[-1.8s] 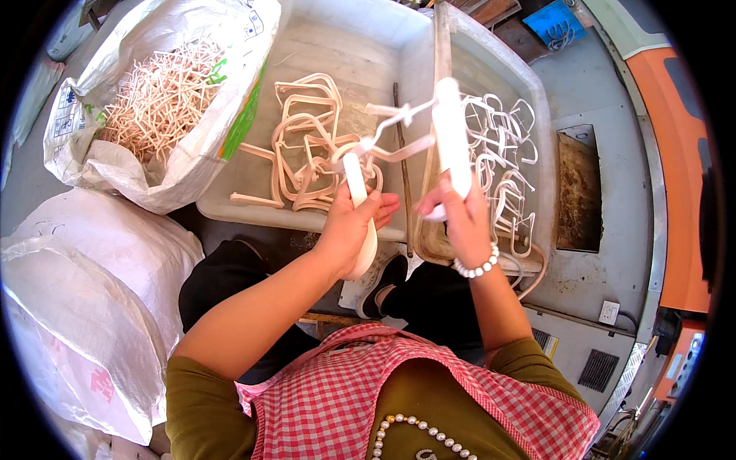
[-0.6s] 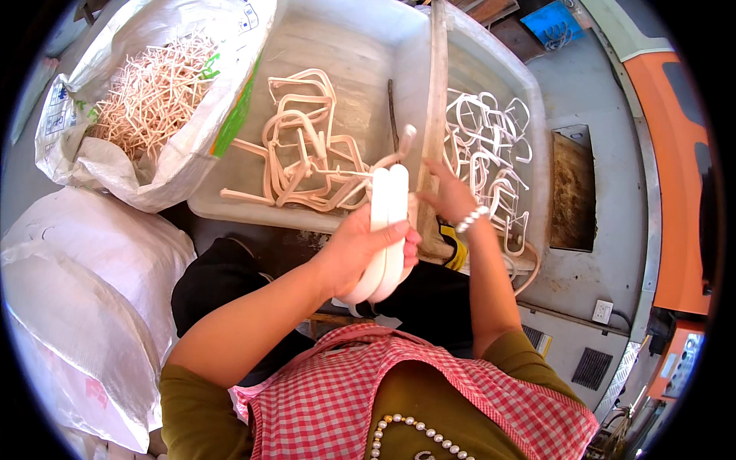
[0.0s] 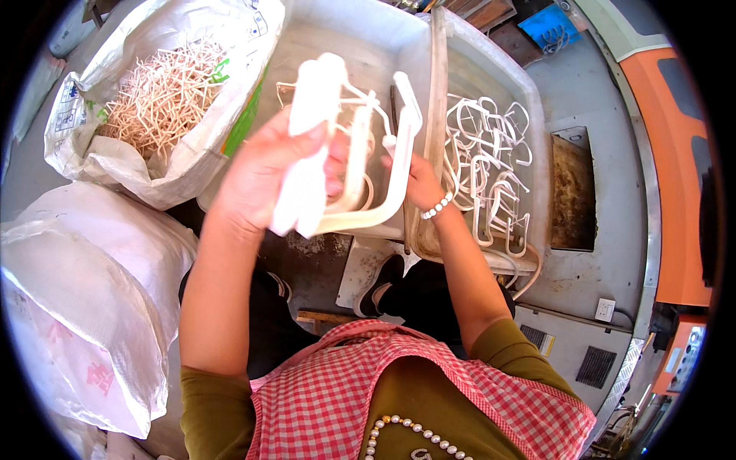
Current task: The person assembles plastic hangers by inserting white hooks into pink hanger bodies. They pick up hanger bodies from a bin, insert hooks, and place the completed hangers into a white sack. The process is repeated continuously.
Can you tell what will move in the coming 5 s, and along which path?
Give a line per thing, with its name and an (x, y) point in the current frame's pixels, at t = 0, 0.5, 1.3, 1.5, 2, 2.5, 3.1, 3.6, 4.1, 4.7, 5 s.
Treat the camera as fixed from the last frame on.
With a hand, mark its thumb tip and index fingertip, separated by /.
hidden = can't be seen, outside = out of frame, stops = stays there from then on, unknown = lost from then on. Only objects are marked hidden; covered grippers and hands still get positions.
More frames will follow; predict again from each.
bundle of pale pink plastic hanger pieces: (328, 161) (328, 172) (294, 170) (285, 166) (217, 133) (216, 132) (262, 110) (250, 99) (309, 135) (344, 147) (332, 156)
pair of pale pink hanger pieces on a sprue: (388, 122) (443, 99) (357, 121) (378, 126) (354, 111) (403, 66) (378, 71) (452, 89) (332, 147) hidden hidden
thin white branched plastic sprue: hidden hidden hidden hidden hidden hidden hidden hidden (289, 45) (355, 66) (401, 40)
left hand: (328, 133)/(338, 114) (300, 158)/(311, 144) (279, 170)/(291, 154) (283, 162)/(288, 148) (251, 130)/(236, 119) (258, 129)/(246, 118) (294, 113)/(286, 102) (277, 96)/(271, 88) (359, 116)/(338, 96) (373, 142)/(374, 139) (385, 156)/(384, 154)
right hand: (388, 163)/(383, 152) (394, 136)/(391, 127) (363, 165)/(358, 158) (366, 157)/(364, 150) (338, 118)/(346, 126) (356, 102)/(363, 97) (427, 37)/(402, 43) (422, 93)/(427, 97) (374, 93)/(338, 98) (396, 72)/(338, 95) (424, 46)/(388, 57)

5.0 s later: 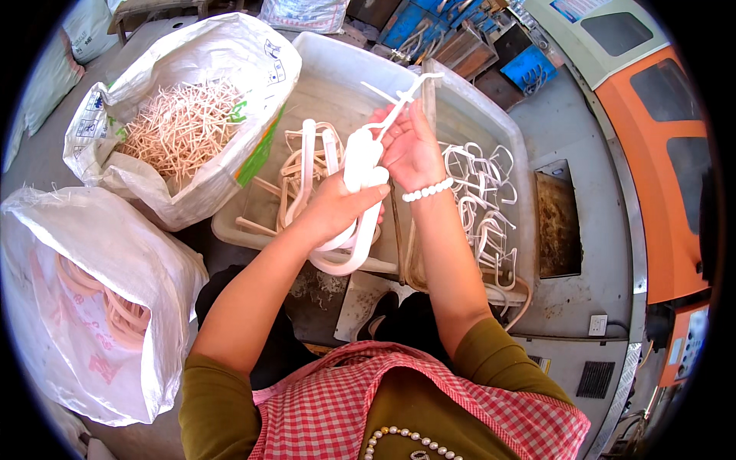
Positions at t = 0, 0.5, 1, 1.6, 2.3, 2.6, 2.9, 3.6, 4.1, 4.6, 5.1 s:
bundle of pale pink plastic hanger pieces: (345, 190) (350, 199) (337, 195) (335, 190) (350, 202) (315, 179) (344, 203) (319, 164) (343, 185) (302, 158) (338, 181)
thin white branched plastic sprue: (400, 98) (376, 108) (300, 113) (339, 108) (405, 152) (404, 170) (416, 173) (404, 285) (434, 158) (406, 195) (607, 136)
left hand: (387, 189)/(386, 189) (374, 177)/(374, 177) (327, 140)/(341, 154) (363, 163)/(359, 164) (366, 217)/(370, 208) (352, 216)/(350, 200) (368, 223)/(371, 207) (370, 219)/(371, 197) (367, 199)/(367, 187) (349, 201)/(344, 173) (355, 173)/(356, 164)
right hand: (418, 102)/(389, 111) (397, 143)/(381, 143) (388, 204)/(385, 201) (370, 199)/(370, 190) (420, 159)/(404, 130) (435, 192)/(416, 159) (436, 177)/(423, 160) (397, 273)/(403, 301) (409, 160)/(415, 131) (392, 193)/(392, 205) (609, 113)/(598, 86)

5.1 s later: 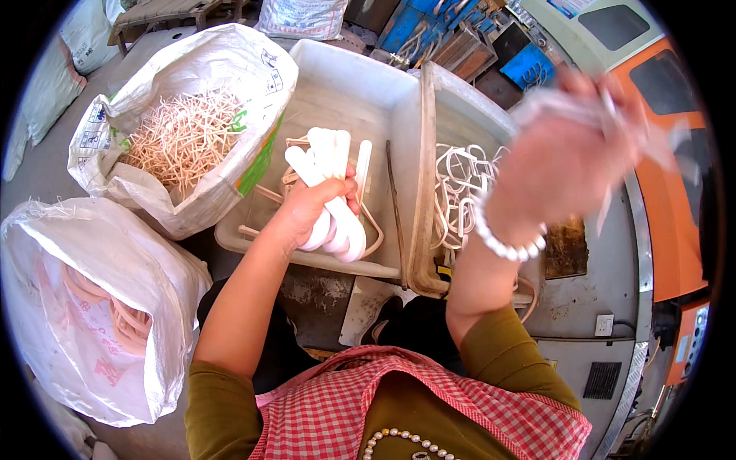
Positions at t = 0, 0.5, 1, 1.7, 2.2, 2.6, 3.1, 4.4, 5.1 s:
bundle of pale pink plastic hanger pieces: (330, 190) (251, 156) (256, 155) (257, 157) (274, 176) (310, 195) (334, 210) (274, 182) (318, 187)
single pale pink U-shaped hanger piece: hidden hidden (322, 231) (309, 232) (373, 202) (379, 220) hidden hidden hidden
pair of pale pink hanger pieces on a sprue: hidden hidden hidden hidden (323, 156) (323, 156) hidden (336, 184) (352, 169)
left hand: (347, 181)/(347, 172) (264, 130)/(261, 118) (266, 123)/(263, 116) (265, 124)/(264, 119) (301, 152)/(300, 150) (325, 157)/(337, 164) (342, 209)/(354, 194) (299, 180)/(289, 165) (335, 176)/(332, 158)
right hand: (600, 108)/(586, 80) (345, 195)/(347, 190) (333, 211)/(334, 211) (310, 227)/(321, 224) (401, 164)/(396, 168) (403, 185)/(395, 189) (366, 202)/(364, 174) (333, 183)/(333, 188) (337, 153)/(325, 160)

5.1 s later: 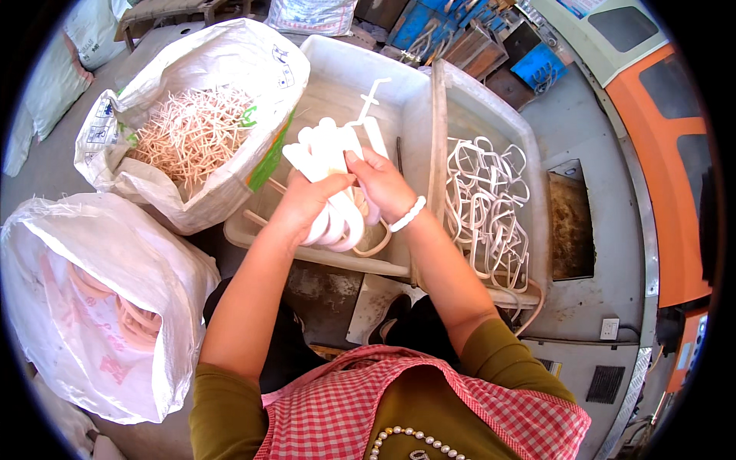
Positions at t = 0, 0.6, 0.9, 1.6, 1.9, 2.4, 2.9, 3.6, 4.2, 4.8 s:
bundle of pale pink plastic hanger pieces: (331, 184) (332, 190) (306, 190) (334, 196) (341, 197) (331, 179) (318, 180) (349, 218) (376, 211) (384, 261)
thin white branched plastic sprue: (371, 100) (408, 115) (392, 178) (427, 149) (430, 142) (405, 236) hidden hidden hidden hidden
left hand: (349, 173)/(346, 155) (356, 192)/(351, 170) (344, 196)/(339, 170) (341, 179)/(340, 167) (351, 190)/(351, 178) (356, 190)/(345, 168) (331, 160)/(328, 150) (366, 205)/(367, 192) (320, 152)/(347, 180) (369, 288)/(412, 260)
right hand: (351, 151)/(339, 157) (406, 109)/(395, 106) (371, 174)/(361, 158) (430, 151)/(414, 132) (417, 149)/(422, 131) (399, 217)/(424, 252) (324, 93)/(353, 57) (367, 218)/(357, 205) (437, 254)/(431, 238) (429, 260)/(413, 255)

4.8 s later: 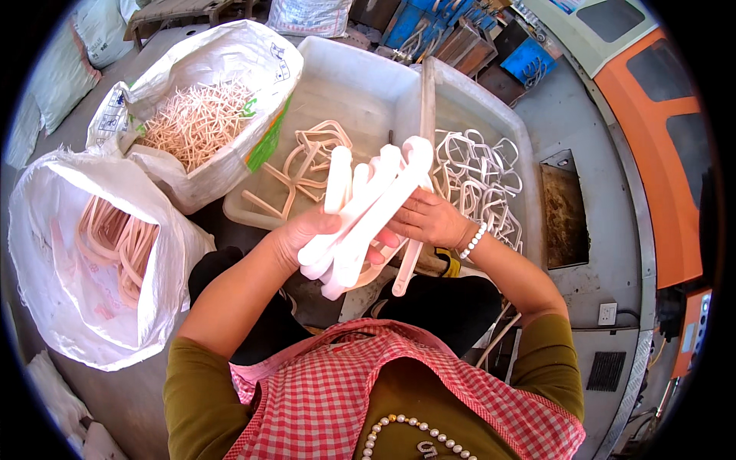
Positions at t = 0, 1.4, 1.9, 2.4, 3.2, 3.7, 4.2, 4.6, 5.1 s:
bundle of pale pink plastic hanger pieces: (362, 216) (50, 258) (41, 302) (125, 261) (147, 258) (147, 246) (159, 253) (165, 251) (169, 255)
white woven sack with red print: (106, 259) (106, 259) (125, 278) (111, 266) (116, 258) stops
left hand: (339, 219)/(387, 212) (69, 222)/(62, 208) (48, 272)/(47, 254) (161, 291)/(149, 250) (191, 280)/(180, 254) (162, 277)/(157, 264) (130, 238)/(118, 215) (127, 211)/(123, 199) (134, 202)/(118, 186)
right hand: (410, 224)/(393, 217) (139, 245)/(164, 182) (157, 232)/(149, 223) (165, 213)/(147, 196) (170, 221)/(147, 202) (180, 203)/(159, 187) (175, 215)/(153, 204) (176, 221)/(153, 212) (179, 228)/(159, 221)

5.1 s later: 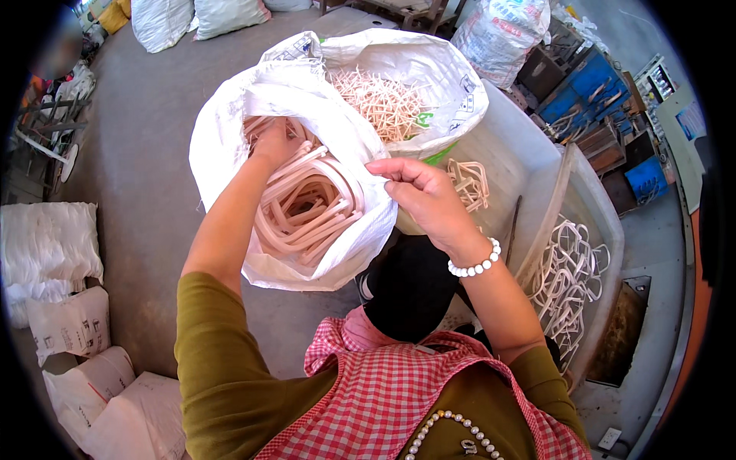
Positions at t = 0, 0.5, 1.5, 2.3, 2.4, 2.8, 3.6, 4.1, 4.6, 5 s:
bundle of pale pink plastic hanger pieces: (308, 201) (308, 203) (311, 175) stops
white woven sack with red print: (292, 172) (290, 173) (279, 187) (274, 128) (295, 148) (291, 158) (290, 147) (282, 151) (275, 140) (285, 148)
left hand: (300, 140)/(288, 118) (304, 140)/(293, 121) (227, 211)/(203, 232) (179, 153)/(189, 149) (199, 169)/(206, 170) (202, 169)/(200, 192) (167, 81)/(154, 120) (172, 176)/(149, 170) (129, 121)/(128, 124) (166, 160)/(158, 156)
right hand: (387, 186)/(369, 170) (388, 189)/(370, 173) (344, 153)/(373, 114) (381, 38)/(379, 43) (391, 65)/(388, 72) (343, 149)/(348, 86) (363, 248)/(358, 209) (405, 223)/(395, 189) (444, 224)/(441, 196) (455, 231)/(456, 207)

